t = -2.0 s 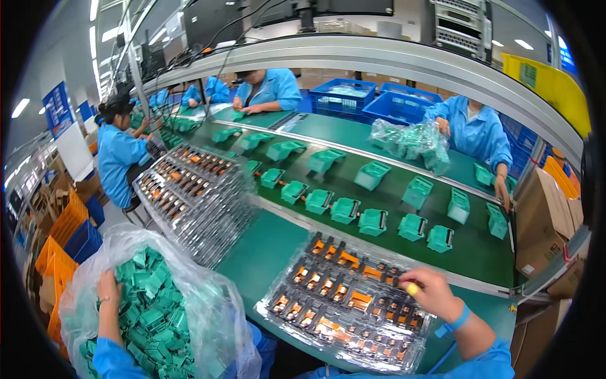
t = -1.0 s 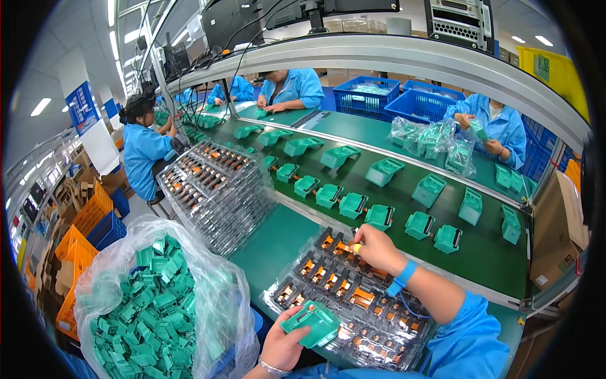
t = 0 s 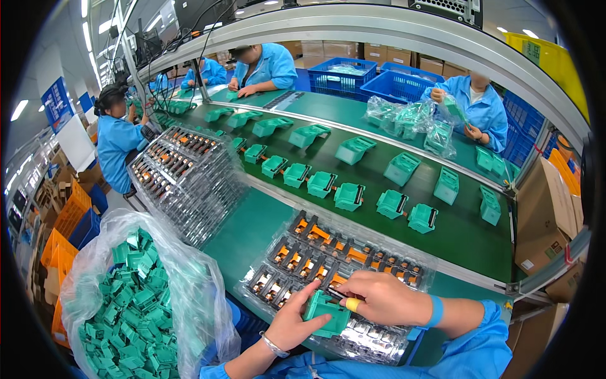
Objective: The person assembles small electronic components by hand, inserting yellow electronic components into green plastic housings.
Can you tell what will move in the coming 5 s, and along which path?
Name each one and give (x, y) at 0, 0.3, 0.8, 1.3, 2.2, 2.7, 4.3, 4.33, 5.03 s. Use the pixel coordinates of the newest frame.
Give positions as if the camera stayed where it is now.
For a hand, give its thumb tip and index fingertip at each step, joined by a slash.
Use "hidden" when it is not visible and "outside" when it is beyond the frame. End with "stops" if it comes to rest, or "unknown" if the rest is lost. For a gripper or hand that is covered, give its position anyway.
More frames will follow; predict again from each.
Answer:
green plastic housing: (327, 314) (328, 310) (348, 315) (448, 227) (414, 215) stops
black component with orange ribbon: (336, 294) (340, 295) (361, 301) (458, 227) (425, 215) stops
green plastic housing: hidden hidden hidden hidden hidden hidden (282, 298) (285, 299) (297, 303)
black component with orange ribbon: hidden hidden hidden hidden hidden (318, 220) (319, 284) stops
left hand: (329, 318)/(318, 283) (328, 313)/(321, 289) (343, 313)/(340, 291) (290, 310)/(288, 294) (239, 355)/(234, 343) (127, 316)/(124, 309) (280, 310)/(271, 305) (285, 310)/(273, 305) (297, 311)/(283, 307)
right hand: (346, 305)/(341, 293) (347, 304)/(346, 294) (360, 312)/(361, 302) (454, 231)/(458, 230) (310, 235)/(314, 223) (318, 218)/(326, 218) (324, 295)/(324, 281) stops

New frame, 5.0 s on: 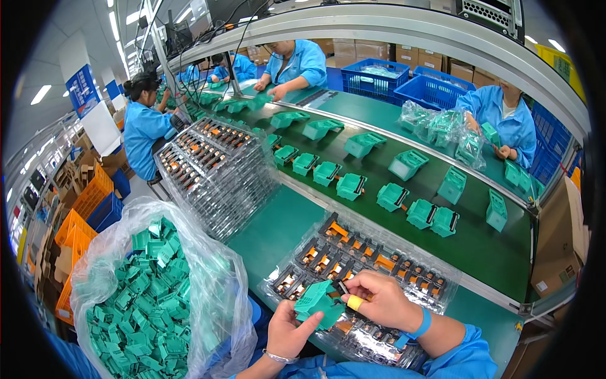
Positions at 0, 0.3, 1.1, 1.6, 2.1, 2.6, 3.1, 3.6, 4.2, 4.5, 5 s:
green plastic housing: (319, 304) (319, 306) (338, 314) (465, 237) (451, 236) (431, 231) stops
black component with orange ribbon: (342, 288) (340, 291) (359, 306) (480, 239) (463, 237) (441, 233) stops
black component with orange ribbon: hidden hidden hidden hidden hidden hidden (366, 278) (372, 270) (369, 272) (370, 271) (371, 265)
left hand: (319, 313)/(305, 307) (318, 313)/(306, 309) (331, 330)/(305, 305) (272, 329)/(266, 317) (231, 335)/(227, 327) (218, 354)/(210, 345) (122, 287)/(121, 279) (118, 251)/(110, 256) (165, 289)/(158, 279) (170, 288)/(161, 280) (170, 282)/(174, 280)
right hand: (345, 300)/(348, 289) (342, 301)/(342, 292) (360, 306)/(359, 299) (468, 245)/(473, 244) (460, 235)/(464, 237) (359, 287)/(356, 278) (365, 277)/(372, 271) (375, 267)/(384, 260) (371, 269)/(382, 264) (372, 271)/(383, 256) (370, 271)/(372, 256)

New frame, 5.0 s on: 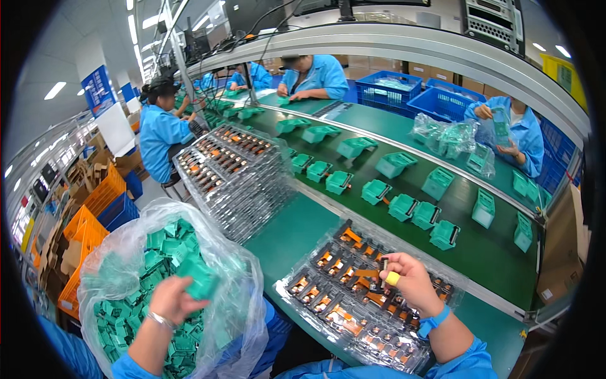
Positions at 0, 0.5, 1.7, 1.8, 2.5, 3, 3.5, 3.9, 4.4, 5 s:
green plastic housing: (198, 278) (334, 300) (349, 309) (351, 311) (453, 243) (458, 242) (443, 237) stops
black component with orange ribbon: (383, 269) (374, 285) (368, 297) (369, 301) (468, 246) (469, 242) (455, 238) stops
black component with orange ribbon: hidden hidden hidden hidden hidden hidden hidden (344, 236) (361, 227) (377, 263)
left hand: (185, 280)/(189, 279) (327, 310)/(322, 304) (340, 317)/(331, 311) (343, 322)/(333, 314) (287, 324)/(284, 303) (177, 300)/(172, 294) (154, 269)/(154, 259) (160, 248)/(157, 241) (161, 254)/(159, 244) (175, 280)/(174, 273)
right hand: (382, 275)/(383, 261) (373, 294)/(376, 285) (364, 304)/(366, 293) (364, 306)/(366, 297) (464, 251)/(468, 248) (466, 242)/(469, 247) (352, 247)/(354, 236) (341, 243)/(348, 233) (375, 218)/(367, 218) (382, 264)/(379, 260)

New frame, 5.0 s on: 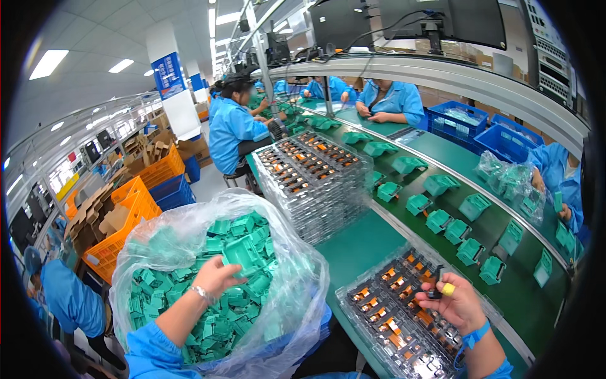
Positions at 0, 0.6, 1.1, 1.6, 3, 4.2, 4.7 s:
green plastic housing: (242, 256) (405, 308) (410, 310) (418, 311) (489, 271) (495, 256) (495, 256)
black component with orange ribbon: (436, 282) (445, 297) (439, 296) (436, 303) (500, 273) (504, 257) (504, 257)
green plastic housing: hidden hidden hidden hidden hidden (221, 236) (356, 291)
black component with orange ribbon: hidden hidden hidden hidden hidden (396, 291) (418, 285)
left hand: (237, 267)/(236, 260) (375, 329)/(375, 314) (379, 335)/(380, 319) (381, 339)/(385, 322) (227, 242)/(225, 229) (209, 229)/(216, 230) (344, 296)/(355, 289)
right hand: (440, 284)/(438, 280) (415, 315)/(421, 307) (412, 316)/(419, 312) (407, 320)/(412, 314) (505, 269)/(505, 269) (397, 294)/(404, 292) (418, 293)/(422, 290)

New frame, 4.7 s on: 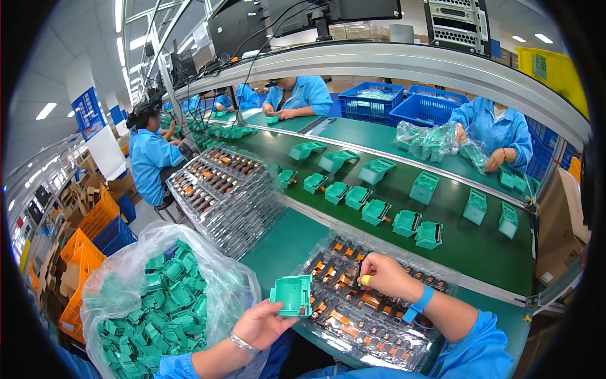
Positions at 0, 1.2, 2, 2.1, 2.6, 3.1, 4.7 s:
green plastic housing: (292, 296) (348, 293) (377, 306) (387, 300) (422, 265) (443, 236) (433, 226)
black component with orange ribbon: (359, 273) (365, 287) (391, 296) (399, 296) (432, 258) (453, 235) (443, 225)
left hand: (280, 303)/(292, 293) (337, 320)/(332, 309) (340, 341)/(335, 320) (334, 340)/(328, 310) (245, 330)/(238, 313) (166, 336)/(159, 328) (241, 302)/(249, 287)
right hand: (361, 280)/(365, 276) (364, 304)/(366, 297) (383, 317)/(381, 308) (392, 317)/(390, 309) (438, 268)/(438, 263) (452, 236)/(456, 235) (369, 276)/(367, 268)

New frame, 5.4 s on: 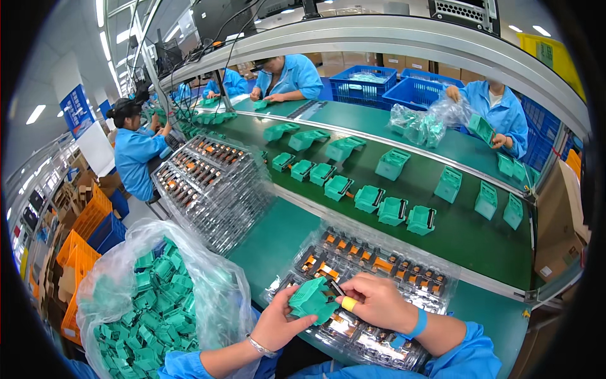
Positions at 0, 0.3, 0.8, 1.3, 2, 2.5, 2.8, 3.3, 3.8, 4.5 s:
green plastic housing: (312, 300) (316, 304) (321, 304) (322, 300) (329, 308) (370, 290) (422, 228) (435, 220) (420, 228) (420, 228)
black component with orange ribbon: (335, 288) (338, 291) (346, 289) (348, 290) (347, 302) (384, 294) (438, 227) (447, 218) (433, 227) (433, 227)
left hand: (316, 318)/(300, 289) (315, 319)/(306, 292) (313, 313)/(309, 294) (317, 311)/(310, 288) (322, 322)/(316, 295) (255, 318)/(249, 293) (190, 311)/(186, 301) (172, 300)/(167, 289) (191, 286)/(180, 278) (193, 321)/(177, 308)
right hand: (341, 301)/(346, 289) (340, 301)/(345, 293) (347, 304)/(352, 297) (350, 303)/(357, 296) (343, 313)/(350, 300) (387, 301)/(392, 301) (436, 236)/(441, 230) (450, 215)/(454, 216) (387, 287)/(384, 279) (320, 267)/(331, 266)

